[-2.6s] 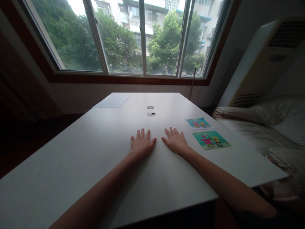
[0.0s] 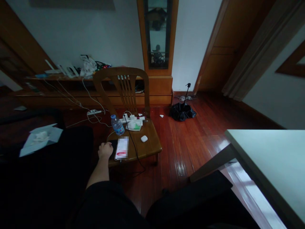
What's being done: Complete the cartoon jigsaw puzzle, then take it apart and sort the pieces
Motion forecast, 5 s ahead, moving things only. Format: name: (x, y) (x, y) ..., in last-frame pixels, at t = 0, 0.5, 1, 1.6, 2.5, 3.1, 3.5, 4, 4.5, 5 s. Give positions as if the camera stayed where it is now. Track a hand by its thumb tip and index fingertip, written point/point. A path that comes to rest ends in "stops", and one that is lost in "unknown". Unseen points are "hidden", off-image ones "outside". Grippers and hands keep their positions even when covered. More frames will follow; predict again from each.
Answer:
left hand: (111, 146)/(112, 143) (182, 110)/(180, 111) unknown

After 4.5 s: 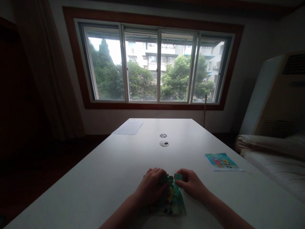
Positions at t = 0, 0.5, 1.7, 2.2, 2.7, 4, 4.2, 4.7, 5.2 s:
cartoon jigsaw puzzle: (169, 198) (167, 201) (160, 204) stops
teal puzzle piece: (178, 177) (180, 180) (174, 165) (173, 169) (175, 169) (175, 174) stops
green and yellow puzzle piece: hidden hidden (183, 182) (183, 182) (183, 182) (182, 182) (182, 181) (183, 183) (177, 171)
left hand: (166, 186)/(166, 179) (167, 190)/(167, 182) (174, 167)/(173, 167) (173, 171)/(171, 170) (176, 171)/(174, 170) (165, 166)/(165, 167) (169, 169)/(169, 170) (173, 176)/(174, 178) (174, 171)/(174, 176)
right hand: (176, 183)/(175, 181) (178, 185)/(177, 183) (176, 165)/(175, 164) (177, 168)/(176, 167) (177, 168)/(176, 166) (186, 190)/(181, 181) (186, 190)/(179, 178) (186, 192)/(181, 180) (176, 177)/(175, 170)

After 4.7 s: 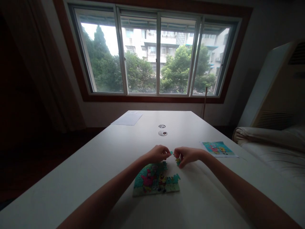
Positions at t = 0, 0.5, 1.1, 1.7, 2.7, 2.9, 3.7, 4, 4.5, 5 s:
green and yellow puzzle piece: (178, 162) (172, 151) (170, 147) (168, 148) hidden hidden hidden hidden hidden hidden
green puzzle corner section: hidden hidden hidden hidden hidden hidden (172, 182) (173, 181) (174, 181) (179, 178)
left hand: (169, 155)/(170, 157) (170, 151)/(170, 155) (167, 146)/(168, 148) (164, 147)/(165, 149) (157, 165)/(155, 163) (156, 169)/(156, 165) (162, 161)/(161, 161) (159, 152)/(156, 154) (157, 171)/(153, 165) (158, 168)/(156, 164)
right hand: (181, 169)/(176, 159) (172, 155)/(171, 149) (171, 145)/(170, 144) (171, 147)/(170, 145) (166, 175)/(164, 165) (165, 170)/(165, 164) (171, 156)/(171, 154) (179, 188)/(173, 174) (179, 187)/(176, 175) (183, 184)/(178, 175)

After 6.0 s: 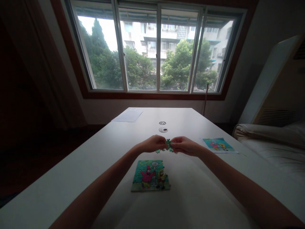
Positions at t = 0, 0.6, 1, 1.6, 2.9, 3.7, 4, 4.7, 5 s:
cartoon jigsaw puzzle: (150, 176) (150, 176) (150, 176) (150, 176) (150, 176) (150, 176) (152, 174) (165, 178) (166, 178)
left hand: (168, 147)/(165, 149) (164, 149)/(163, 150) (166, 142)/(166, 143) (167, 142)/(166, 143) (164, 140)/(166, 139) (152, 155)/(152, 154) (150, 167)/(151, 160) (154, 168)/(154, 162) (153, 169)/(155, 162)
right hand: (171, 145)/(170, 145) (167, 147)/(168, 147) (170, 142)/(169, 141) (169, 144)/(170, 144) (171, 144)/(173, 144) (173, 158)/(171, 154) (174, 154)/(175, 154) (173, 178)/(169, 163) (173, 176)/(167, 160)

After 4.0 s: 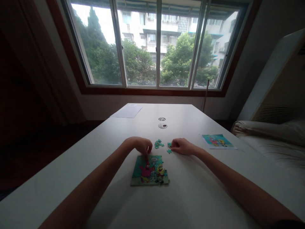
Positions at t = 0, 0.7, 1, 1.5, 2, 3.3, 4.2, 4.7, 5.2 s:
cartoon jigsaw puzzle: (149, 170) (162, 175) stops
left hand: (147, 163)/(148, 156) (151, 164)/(151, 158) (151, 165)/(152, 158) (152, 165)/(155, 162) (157, 165)/(154, 160) (164, 137)/(163, 140) (168, 140)/(169, 139) (168, 138)/(169, 140) (167, 137)/(166, 138)
right hand: (172, 150)/(173, 150) (171, 175)/(167, 159) (171, 173)/(165, 157) (168, 166)/(166, 162) (166, 163)/(166, 162) (168, 138)/(168, 139) (167, 137)/(168, 136) (167, 138)/(168, 137) (168, 136)/(170, 137)

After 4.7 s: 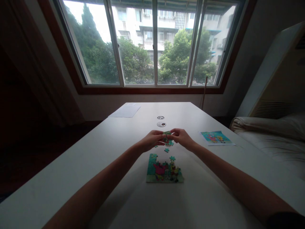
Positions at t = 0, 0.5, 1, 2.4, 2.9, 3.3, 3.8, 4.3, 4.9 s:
left hand: (168, 136)/(169, 138) (167, 135)/(166, 136) (169, 137)/(167, 135) (167, 136)/(166, 136) (169, 139)/(171, 140) (168, 138)/(168, 135) (166, 136)/(165, 136) (166, 136)/(162, 136) (165, 136)/(164, 134)

